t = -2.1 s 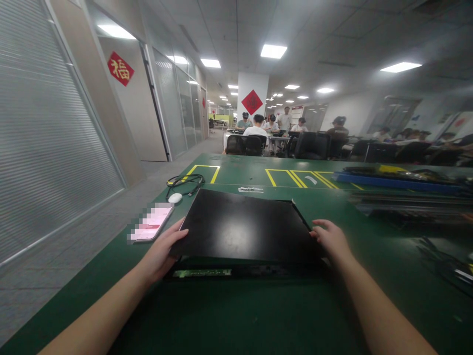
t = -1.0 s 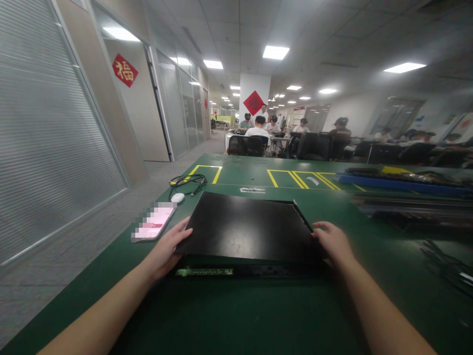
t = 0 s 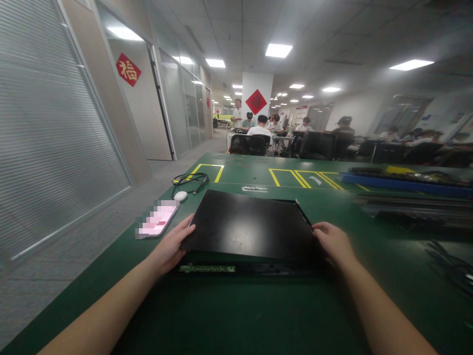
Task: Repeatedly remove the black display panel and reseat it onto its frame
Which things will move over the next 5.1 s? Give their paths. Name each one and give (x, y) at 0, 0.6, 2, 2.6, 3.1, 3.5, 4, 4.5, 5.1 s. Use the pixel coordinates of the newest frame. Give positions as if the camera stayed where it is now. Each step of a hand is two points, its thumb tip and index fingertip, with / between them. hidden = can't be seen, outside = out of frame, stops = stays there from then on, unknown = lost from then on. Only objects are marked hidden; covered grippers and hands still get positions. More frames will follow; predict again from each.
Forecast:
left hand: (200, 226)/(200, 212) (200, 225)/(200, 219) (197, 225)/(199, 215) (198, 232)/(199, 225) (198, 235)/(199, 228) (199, 236)/(198, 229) (198, 237)/(198, 229) (203, 245)/(202, 229) (194, 262)/(205, 243)

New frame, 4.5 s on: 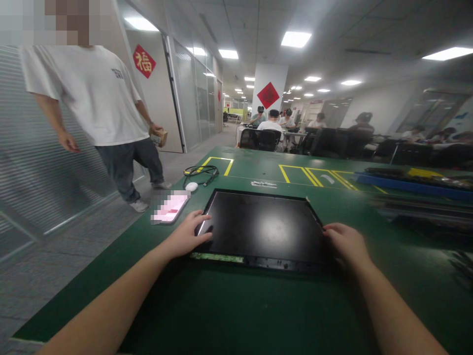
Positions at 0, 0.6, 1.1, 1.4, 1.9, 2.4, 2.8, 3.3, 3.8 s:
left hand: (212, 235)/(212, 220) (204, 250)/(215, 233) (204, 248)/(214, 238) (209, 240)/(213, 227) (203, 223)/(213, 218) (198, 224)/(213, 219) (199, 224)/(210, 215) (200, 224)/(209, 210) (202, 218)/(203, 202)

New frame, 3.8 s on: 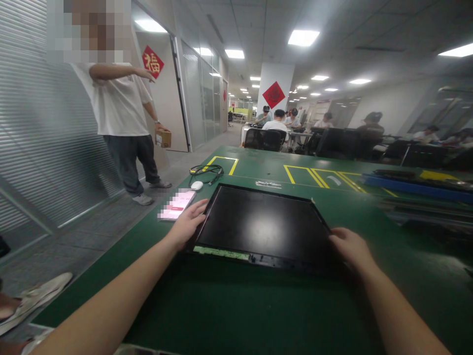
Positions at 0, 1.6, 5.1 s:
left hand: (207, 216)/(208, 200) (215, 220)/(217, 213) (203, 231)/(214, 218)

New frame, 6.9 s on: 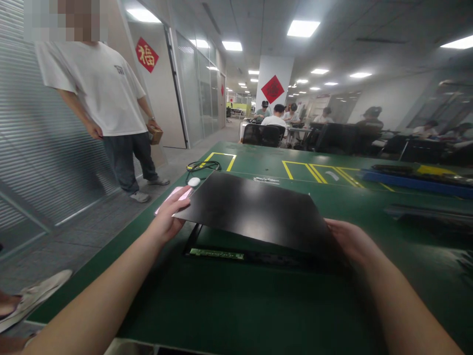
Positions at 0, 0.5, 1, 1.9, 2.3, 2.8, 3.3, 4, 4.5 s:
black display panel: (255, 210) (253, 210) (258, 212) (261, 215) (262, 215) (262, 215) (262, 215) (261, 217) (261, 220)
left hand: (192, 202)/(193, 188) (197, 207)/(201, 193) (204, 214)/(208, 197) (207, 216)/(210, 201) (208, 217)/(211, 202) (208, 218)/(211, 203) (209, 217)/(212, 203) (210, 221)/(209, 208) (210, 227)/(210, 215)

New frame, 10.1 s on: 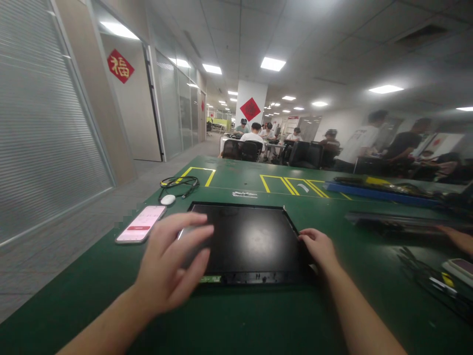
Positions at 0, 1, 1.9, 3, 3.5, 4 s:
black display panel: (240, 237) (238, 237) (238, 231) (239, 230) (239, 229) (239, 222)
left hand: (199, 238)/(205, 223) (176, 238)/(182, 233) (185, 230)/(176, 220) (188, 233)/(189, 221) (190, 231)/(192, 218) (187, 228)/(188, 208)

